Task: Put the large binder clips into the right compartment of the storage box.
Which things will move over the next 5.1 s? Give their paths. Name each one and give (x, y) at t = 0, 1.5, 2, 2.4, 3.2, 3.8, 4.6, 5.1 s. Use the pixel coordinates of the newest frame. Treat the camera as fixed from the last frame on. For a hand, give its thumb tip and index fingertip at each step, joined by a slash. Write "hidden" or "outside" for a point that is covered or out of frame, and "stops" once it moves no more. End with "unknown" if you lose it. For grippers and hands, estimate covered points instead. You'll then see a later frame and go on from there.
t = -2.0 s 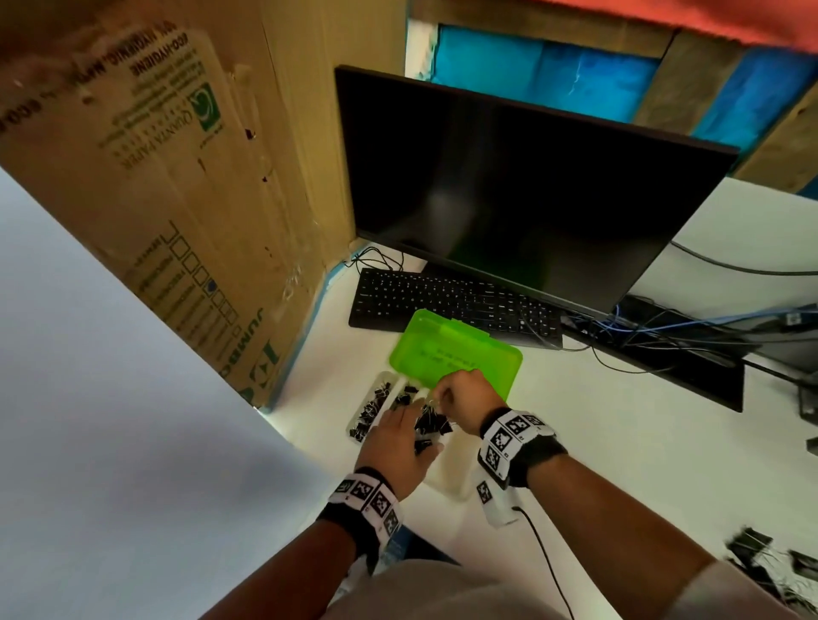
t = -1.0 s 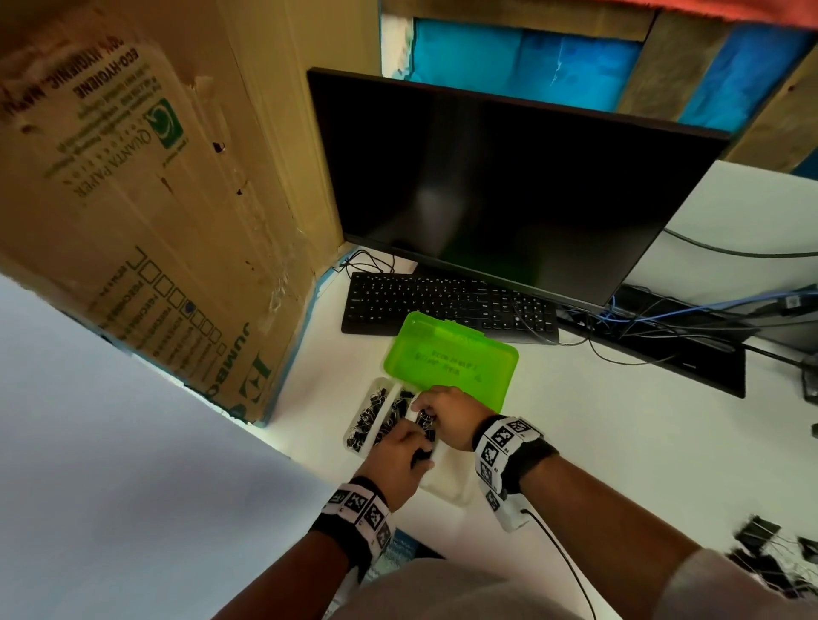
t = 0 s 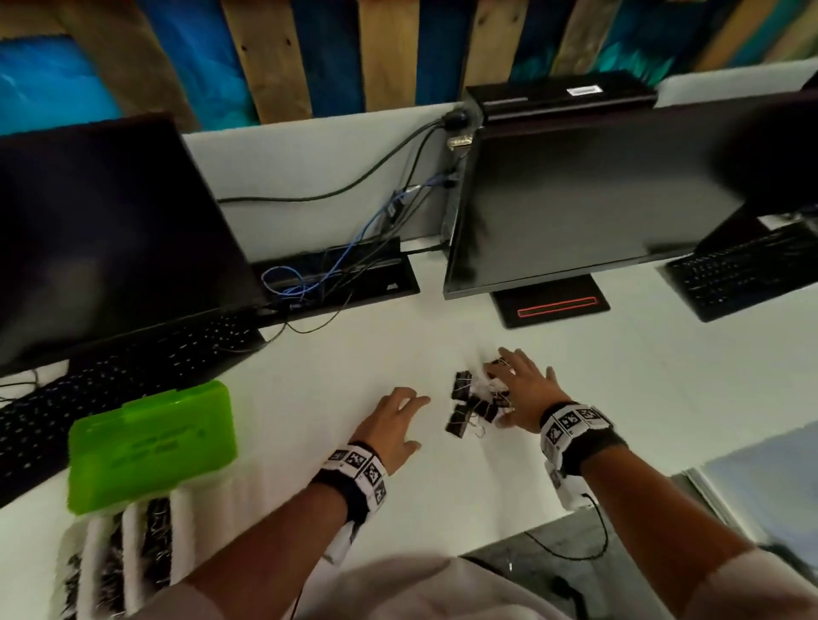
bunch of large black binder clips: (459, 419) (393, 440) (220, 540) (214, 570) (206, 576) (189, 581) (207, 558) (208, 559)
bunch of large black binder clips: (492, 403) (420, 424) (192, 519) (155, 556) (148, 564) (149, 558) (117, 565) (133, 561)
left hand: (419, 441)/(429, 397) (385, 417)/(379, 429) (200, 519)/(202, 529) (210, 548)/(205, 524) (204, 558)/(184, 521) (169, 531)/(180, 525) (203, 554)/(200, 541) (200, 559)/(205, 535)
right hand: (498, 423)/(487, 366) (426, 411)/(421, 408) (245, 475)/(238, 476) (225, 492)/(214, 512) (221, 532)/(187, 506) (207, 526)/(198, 519) (193, 483)/(172, 498) (196, 498)/(184, 508)

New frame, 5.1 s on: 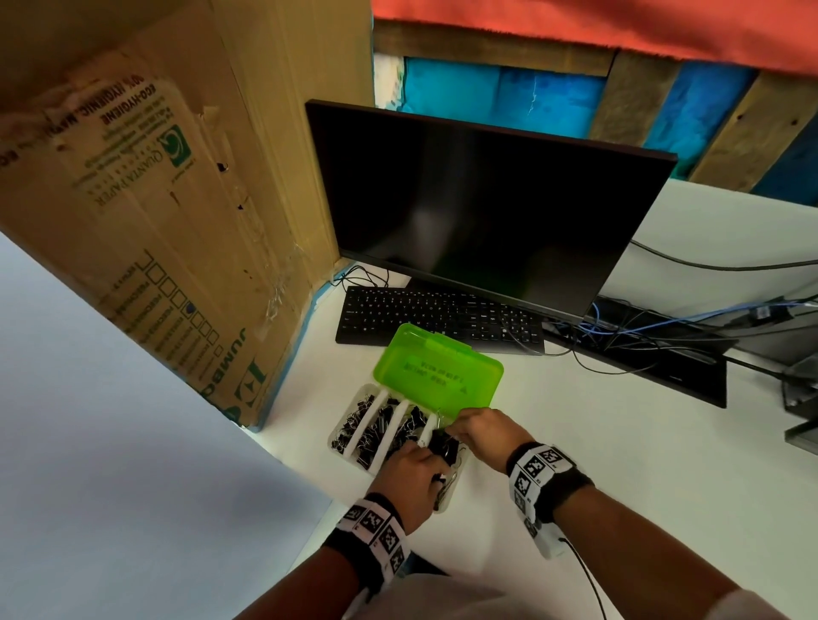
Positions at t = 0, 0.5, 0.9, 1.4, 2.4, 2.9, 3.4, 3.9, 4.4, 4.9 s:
bunch of large black binder clips: (441, 481) (437, 477) (437, 477) (437, 477) (432, 465) (432, 462) (437, 474) (439, 468) (421, 465) (420, 463)
bunch of large black binder clips: (445, 445) (448, 443) (446, 444) (444, 453) (454, 464) (449, 456) (451, 451) (444, 429) (440, 451) (438, 447)
left hand: (440, 476)/(447, 462) (435, 474)/(434, 437) (432, 472)/(416, 434) (423, 463)/(416, 430) (415, 457)/(431, 445) (426, 460)/(437, 443) (429, 458)/(441, 453) (429, 481)/(449, 459) (424, 481)/(422, 451) (411, 469)/(414, 451)
right hand: (457, 432)/(442, 431) (467, 422)/(454, 418) (465, 426)/(451, 422) (466, 449)/(450, 449) (489, 480)/(458, 479) (468, 469)/(448, 470) (472, 454)/(453, 458) (457, 451)/(440, 447) (462, 455)/(442, 458) (423, 504)/(430, 475)

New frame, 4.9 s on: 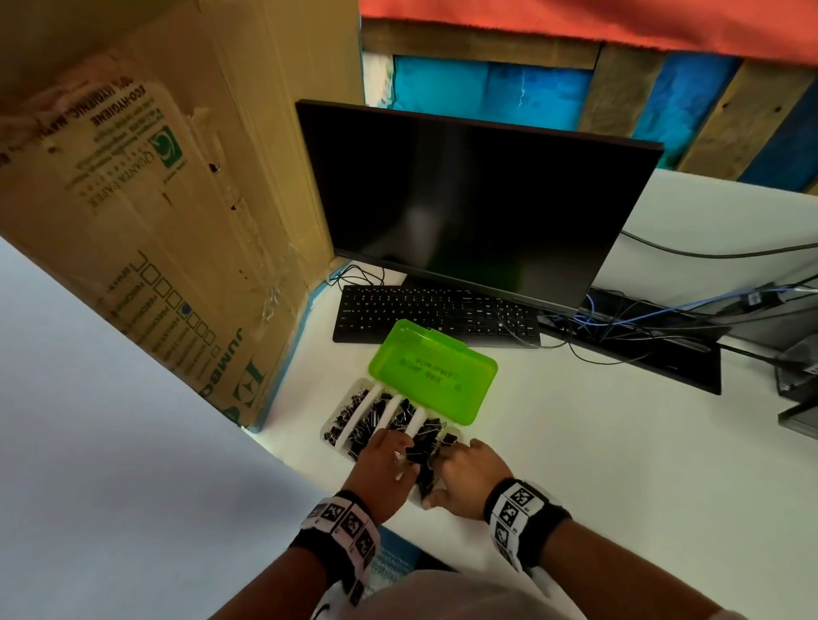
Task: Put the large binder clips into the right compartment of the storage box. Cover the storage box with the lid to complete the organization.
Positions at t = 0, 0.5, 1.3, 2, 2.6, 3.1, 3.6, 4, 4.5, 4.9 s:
green plastic box lid: (432, 372) (432, 372) (432, 372) (432, 372) (432, 372) (433, 371) (437, 362) (433, 419) (435, 424) (433, 426)
clear compartment storage box: (390, 438) (390, 438) (390, 438) (390, 438) (390, 438) (390, 438) (407, 437) (429, 440) stops
left hand: (411, 464)/(413, 446) (382, 456)/(404, 441) (392, 455)/(417, 434) (412, 464)/(428, 444) (399, 454)/(424, 442) (403, 450)/(407, 443) (336, 426)/(334, 415) (363, 400)/(364, 396) (387, 441)/(402, 419) (412, 459)/(407, 437)
right hand: (424, 498)/(430, 470) (443, 475)/(430, 476) (424, 474)/(430, 474) (420, 489)/(436, 474) (442, 489)/(434, 490) (477, 401)/(498, 379) (483, 405)/(484, 378) (519, 458)/(486, 432) (472, 483)/(459, 453) (478, 474)/(497, 433)

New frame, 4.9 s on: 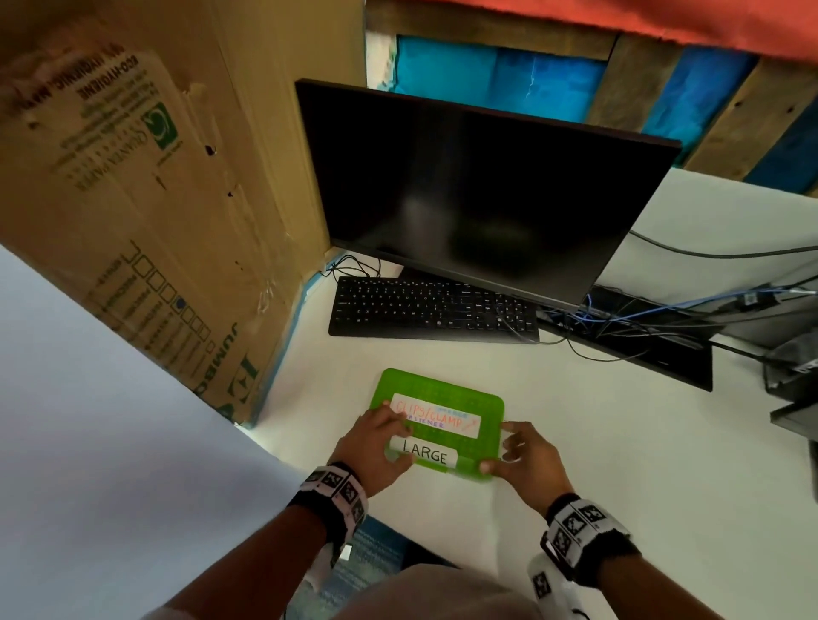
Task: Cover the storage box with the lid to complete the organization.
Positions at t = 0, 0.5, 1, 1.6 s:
left hand: (414, 456)/(409, 434) (420, 460)/(429, 420) (416, 474)/(424, 437) (412, 476)/(422, 444)
right hand: (481, 471)/(499, 430) (519, 475)/(509, 445) (464, 482)/(456, 447) (448, 488)/(441, 456)

